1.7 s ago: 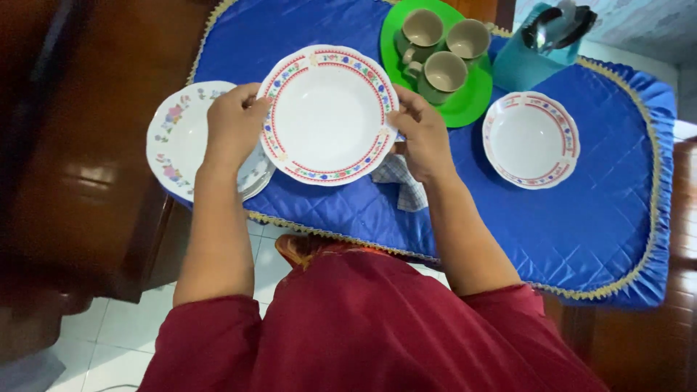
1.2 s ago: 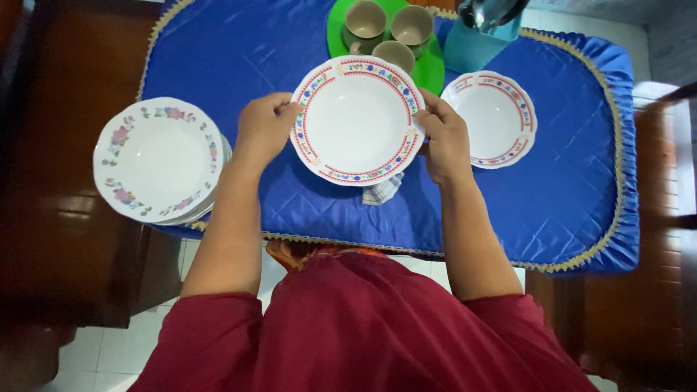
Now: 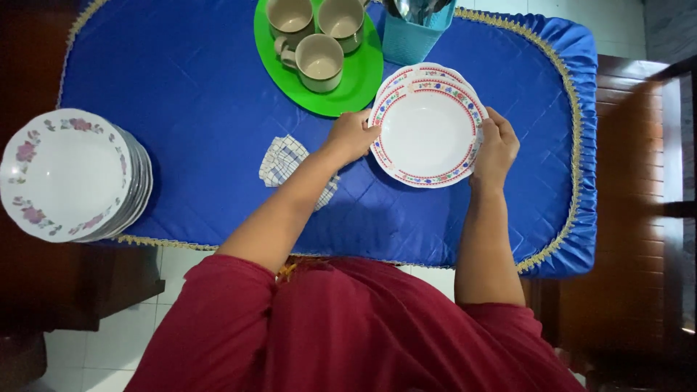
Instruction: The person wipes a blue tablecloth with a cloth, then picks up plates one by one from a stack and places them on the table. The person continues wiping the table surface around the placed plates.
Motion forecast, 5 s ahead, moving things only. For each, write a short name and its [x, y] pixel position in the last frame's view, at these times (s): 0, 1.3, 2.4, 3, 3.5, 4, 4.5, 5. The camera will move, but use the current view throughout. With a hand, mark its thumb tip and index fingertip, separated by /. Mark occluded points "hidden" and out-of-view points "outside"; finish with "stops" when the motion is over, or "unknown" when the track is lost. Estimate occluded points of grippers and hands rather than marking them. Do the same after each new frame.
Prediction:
white plate with red patterned rim: [427, 132] [428, 125] [430, 117] stops
white plate with floral rim: [66, 174] [66, 174] [66, 174] [66, 174] [65, 175] [63, 176] [58, 172] [124, 150]
left hand: [379, 130]/[373, 113] [373, 123]/[373, 104] [275, 102]/[274, 75] outside outside outside outside [58, 153]/[64, 142]
right hand: [482, 125]/[480, 110] [476, 118]/[480, 102] [386, 85]/[388, 64] [120, 156]/[125, 131] [118, 156]/[126, 130] [122, 157]/[127, 131] [115, 155]/[119, 130] [167, 145]/[173, 115]

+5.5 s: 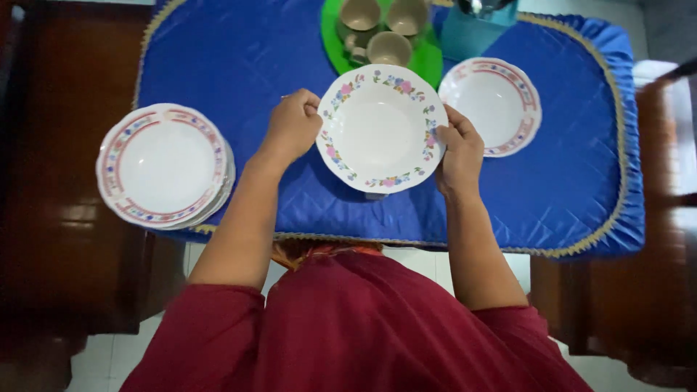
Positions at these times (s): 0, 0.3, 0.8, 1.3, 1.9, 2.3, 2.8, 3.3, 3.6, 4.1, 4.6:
white plate with floral rim: [381, 128] [449, 132] [494, 120] [488, 114] stops
left hand: [313, 112]/[321, 104] [382, 118]/[388, 108] [433, 115]/[434, 99] [437, 111]/[436, 97] [434, 110]/[431, 97] [439, 108]/[435, 92] [434, 103]/[435, 79] [216, 101]/[205, 78] [106, 151]/[101, 149] [107, 177]/[106, 165] [108, 176]/[108, 169]
right hand: [436, 130]/[439, 108] [505, 136]/[509, 115] [550, 123]/[553, 105] [541, 119]/[544, 102] [538, 117]/[543, 101] [538, 115]/[542, 97] [540, 103]/[558, 76] [316, 117]/[310, 104] [219, 161]/[221, 137] [221, 157]/[221, 135] [213, 160]/[214, 138]

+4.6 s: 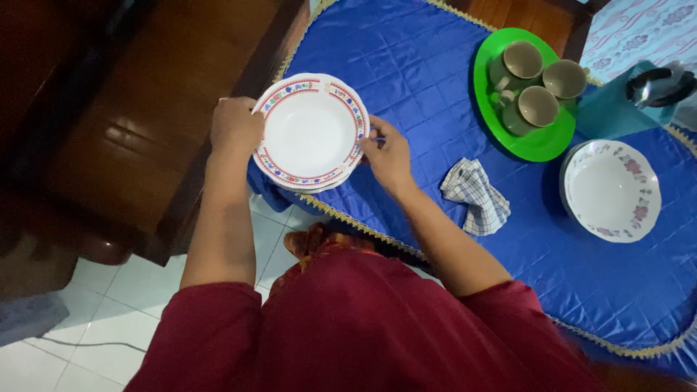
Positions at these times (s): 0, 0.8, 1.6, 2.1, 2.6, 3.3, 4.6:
white plate with red patterned rim: [310, 131] [309, 129] [507, 137] [615, 198] [620, 204] [607, 192] [613, 189]
left hand: [262, 118]/[260, 111] [255, 116]/[257, 115] [442, 102]/[443, 96] [550, 167]/[544, 156] [557, 176]/[550, 167] [535, 168]/[541, 160] [464, 114]/[474, 97]
right hand: [361, 140]/[365, 120] [358, 141]/[364, 113] [574, 162]/[580, 140] [689, 223]/outside [689, 224]/[695, 207] [668, 214]/[676, 196] [580, 144]/[592, 123]

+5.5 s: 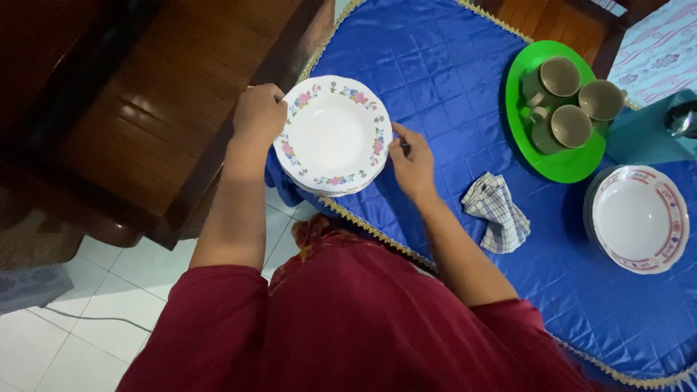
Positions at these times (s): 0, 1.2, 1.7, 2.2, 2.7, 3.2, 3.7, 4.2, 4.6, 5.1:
white plate with floral rim: [331, 134] [391, 139] [499, 167] [598, 205] [645, 220] [644, 219] [640, 218] [635, 217] stops
left hand: [285, 107]/[285, 100] [336, 100]/[338, 96] [453, 120]/[452, 117] [543, 156]/[543, 153] [580, 176]/[580, 169] [590, 186]/[576, 187] [592, 186]/[576, 180] [577, 187]/[582, 176] [567, 186]/[577, 173] [580, 195]/[585, 180]
right hand: [396, 139]/[393, 123] [440, 157]/[447, 136] [550, 191]/[558, 173] [661, 234]/[666, 219] outside outside [694, 246]/outside [690, 241]/outside [680, 240]/[696, 225] [676, 237]/outside

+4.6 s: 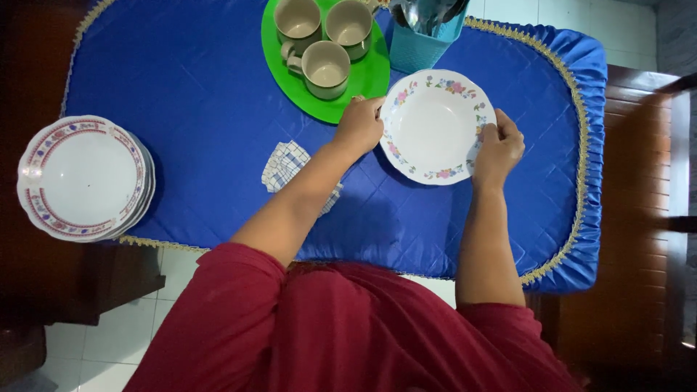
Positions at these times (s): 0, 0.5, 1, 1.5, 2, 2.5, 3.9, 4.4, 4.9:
white plate with red patterned rim: [82, 177] [82, 177] [82, 177] [82, 177] [90, 176] [83, 176] [437, 145] [442, 123] [438, 117]
left hand: [377, 120]/[385, 103] [379, 128]/[384, 108] [297, 124]/[301, 104] [63, 142]/[56, 122] [29, 171]/[28, 162] [9, 175]/[15, 172] [380, 103]/[381, 93] [385, 97]/[388, 88] [389, 96]/[391, 83]
right hand: [487, 131]/[496, 110] [485, 130]/[501, 111] [370, 110]/[367, 87] [165, 161]/[162, 140] [148, 165]/[153, 143] [149, 163]/[153, 144] [496, 172]/[494, 149] [495, 147]/[495, 125] [489, 142]/[490, 118]

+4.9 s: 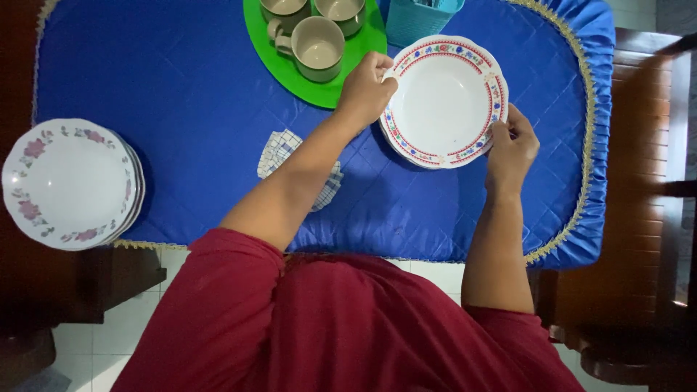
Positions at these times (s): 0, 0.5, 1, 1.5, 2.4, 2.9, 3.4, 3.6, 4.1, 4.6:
white plate with floral rim: [69, 183] [69, 183] [69, 183] [69, 183] [80, 184] [80, 176] [197, 129] [293, 116] [434, 113] [442, 108]
left hand: [391, 79]/[392, 65] [393, 84]/[395, 68] [332, 98]/[332, 75] [121, 124]/[113, 103] outside outside/[2, 182] [122, 111]/[124, 104] [223, 92]/[226, 84] [369, 97]/[375, 82] [381, 99]/[384, 85]
right hand: [499, 125]/[499, 100] [496, 126]/[495, 101] [468, 115]/[480, 89] [177, 159]/[166, 147] [143, 172]/[142, 146] [145, 168]/[144, 142] [251, 137]/[261, 108] [348, 133]/[359, 105] [492, 137]/[504, 109] [503, 126]/[513, 100]

